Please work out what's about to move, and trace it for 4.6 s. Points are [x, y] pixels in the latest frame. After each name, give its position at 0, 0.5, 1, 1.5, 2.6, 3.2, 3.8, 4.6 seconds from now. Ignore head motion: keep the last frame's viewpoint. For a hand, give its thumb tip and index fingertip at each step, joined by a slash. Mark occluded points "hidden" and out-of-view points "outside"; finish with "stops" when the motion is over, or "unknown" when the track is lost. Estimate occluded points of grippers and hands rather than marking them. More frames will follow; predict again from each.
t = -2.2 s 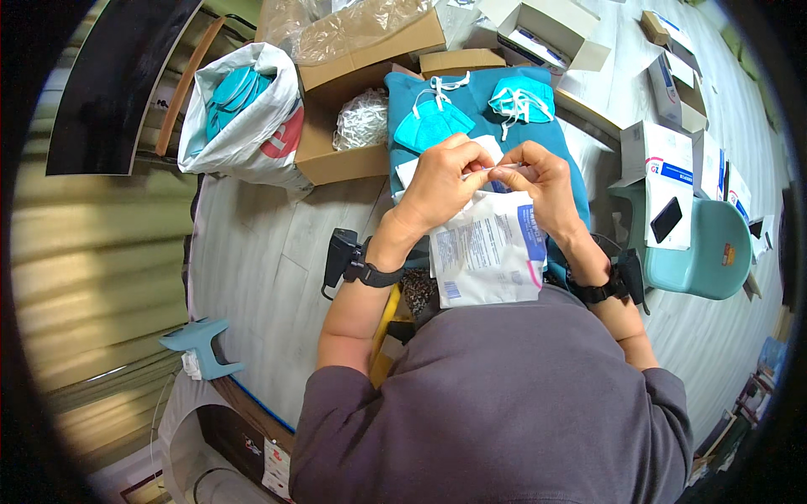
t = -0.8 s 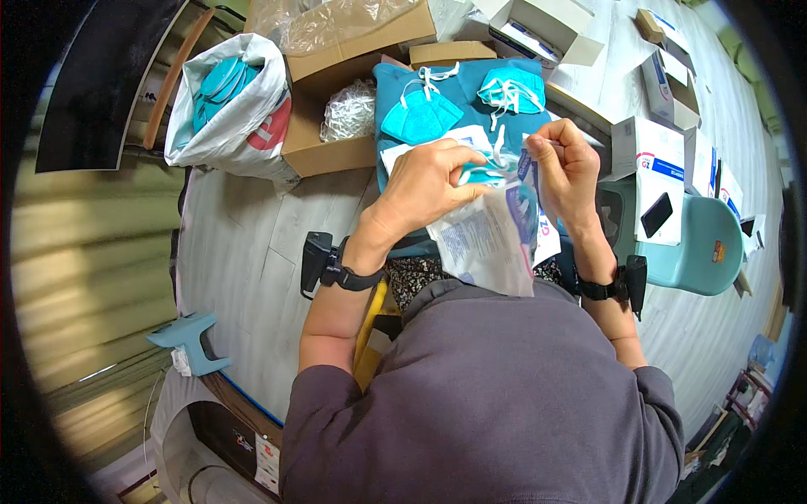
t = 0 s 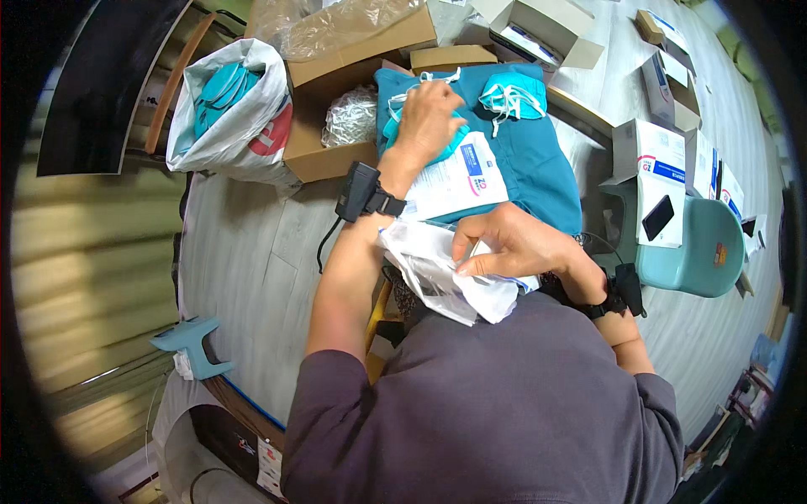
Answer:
white printed plastic mask wrapper: [451, 275] [468, 268] [528, 269] [535, 276] [530, 300] [554, 219] [546, 92] [350, 45]
white printed plastic mask wrapper: [454, 180] [462, 184] [521, 210] [558, 236] [533, 226] [564, 167] [525, 57] [316, 35]
teal folded mask with white straps: hidden hidden hidden hidden [528, 175] [416, 115] [492, 197] [492, 197]
teal folded mask with white straps: [513, 97] [513, 97] [513, 97] [513, 97] [513, 97] [513, 97] [498, 106] [483, 115]
left hand: [461, 121]/[456, 108] [486, 145]/[480, 135] [529, 185]/[529, 168] [548, 210]/[552, 200] [519, 203]/[518, 184] [345, 118]/[355, 109] [531, 189]/[486, 81] [347, 61]/[335, 56]
right hand: [464, 280]/[466, 261] [483, 249]/[488, 222] [553, 172]/[562, 167] [536, 147]/[550, 157] [583, 146]/[595, 156] [633, 140]/[634, 136] [553, 91]/[556, 64] [481, 141]/[486, 97]

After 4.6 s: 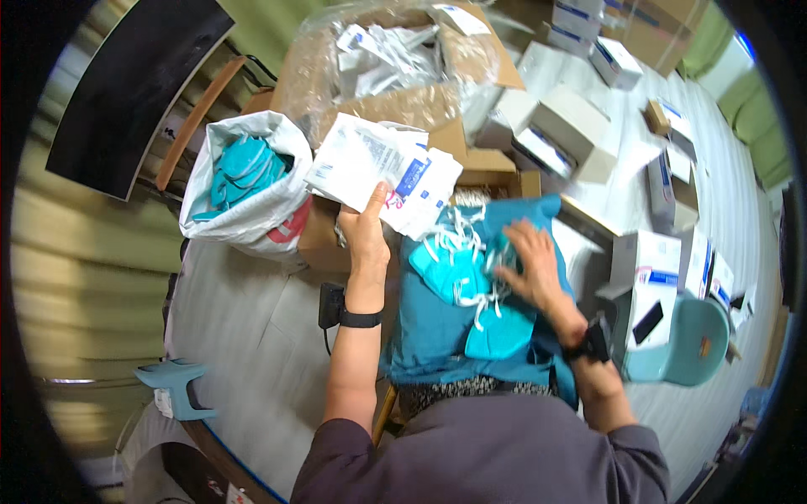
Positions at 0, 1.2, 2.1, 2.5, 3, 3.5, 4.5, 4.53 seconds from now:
white printed plastic mask wrapper: [393, 179] [378, 117] stops
teal folded mask with white straps: [504, 256] [496, 294] [604, 311] [593, 300] [611, 329] [553, 330] [534, 339] [534, 343]
left hand: [384, 185]/[372, 172] [476, 292]/[466, 277] [564, 311]/[554, 285] [577, 335]/[565, 328] [411, 415]/[438, 426] [546, 302]/[552, 321] [500, 343]/[492, 361] [499, 338]/[492, 355]
right hand: [497, 273]/[508, 232] [516, 269]/[514, 253] [631, 293]/[621, 277] [630, 287]/[618, 272] [619, 252]/[609, 254] [565, 289]/[560, 266] [577, 253]/[585, 262] [560, 259]/[568, 266]

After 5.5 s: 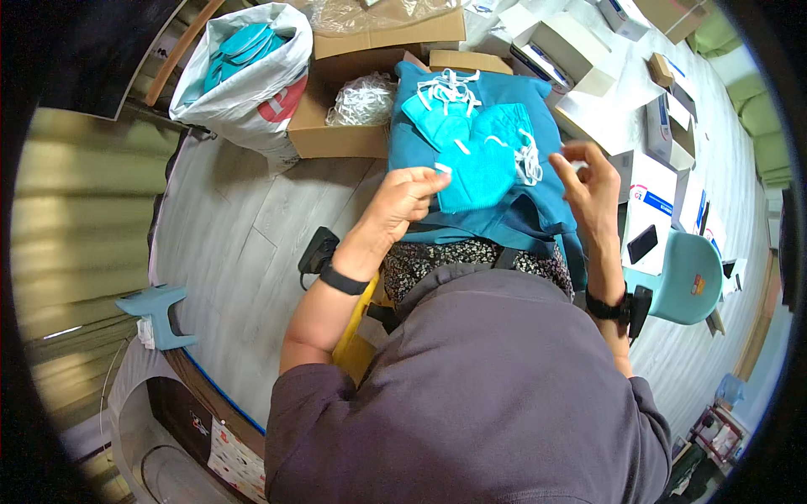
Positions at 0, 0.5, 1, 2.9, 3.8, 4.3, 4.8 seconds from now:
teal folded mask with white straps: [477, 174] [548, 119] [550, 123] [593, 149] [576, 196] [571, 202] [558, 187]
left hand: [446, 177]/[441, 186] [487, 168]/[474, 158] [521, 176]/[506, 175] [469, 119]/[507, 150] [515, 170]/[520, 184] [524, 173]/[518, 173] [516, 163]/[506, 187]
right hand: [553, 158]/[562, 154] [575, 121]/[574, 117] [572, 112]/[567, 109] [578, 141]/[578, 140] [530, 167]/[535, 176] [525, 159]/[532, 167] [547, 134]/[563, 141]

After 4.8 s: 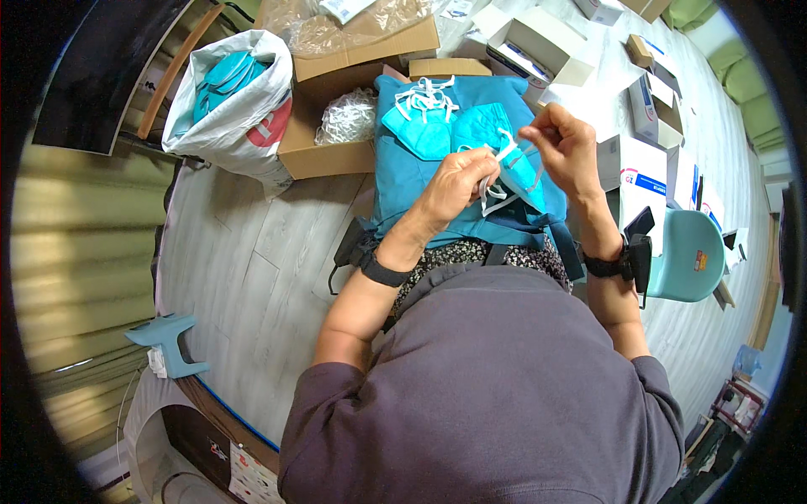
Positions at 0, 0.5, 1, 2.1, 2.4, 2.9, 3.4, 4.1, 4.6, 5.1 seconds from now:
teal folded mask with white straps: [420, 130] [420, 130] [420, 130] [420, 130] [420, 130] [420, 130] [419, 129] [441, 101] [469, 92] [479, 90]
teal folded mask with white straps: [522, 176] [521, 171] [513, 188] [501, 187] [509, 183] [521, 183] [490, 163] [514, 173] stops
left hand: [494, 161]/[486, 186] [461, 199]/[453, 217] [472, 177]/[487, 184] [459, 196]/[465, 201] [458, 208]/[463, 212] [429, 224]/[434, 228] [405, 143]/[405, 158] [399, 93]/[404, 102] [444, 115]/[436, 118] [471, 148]/[459, 139]
right hand: [522, 129]/[538, 133] [545, 106]/[555, 115] [490, 153]/[502, 157] [507, 120]/[500, 135] [511, 116]/[509, 127] [528, 116]/[523, 127] [480, 164]/[481, 154] [471, 95]/[473, 92] [501, 72]/[497, 75] [505, 69]/[501, 77]

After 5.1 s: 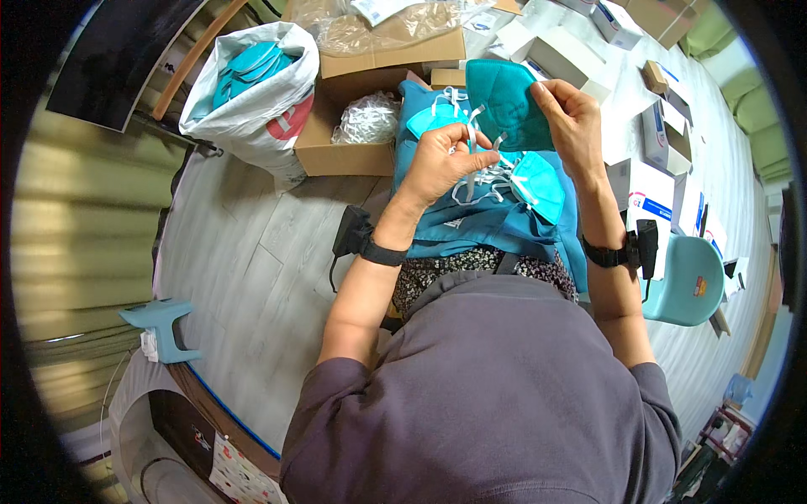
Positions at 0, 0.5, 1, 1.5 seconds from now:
teal folded mask with white straps: [508, 105] [523, 101] [563, 112] [567, 127]
left hand: [494, 159]/[483, 149] [466, 147]/[466, 151] [388, 120]/[397, 124] [419, 131]/[425, 131]
right hand: [534, 87]/[528, 94] [550, 83]/[540, 90] [593, 108]/[583, 112] [585, 122]/[577, 131]

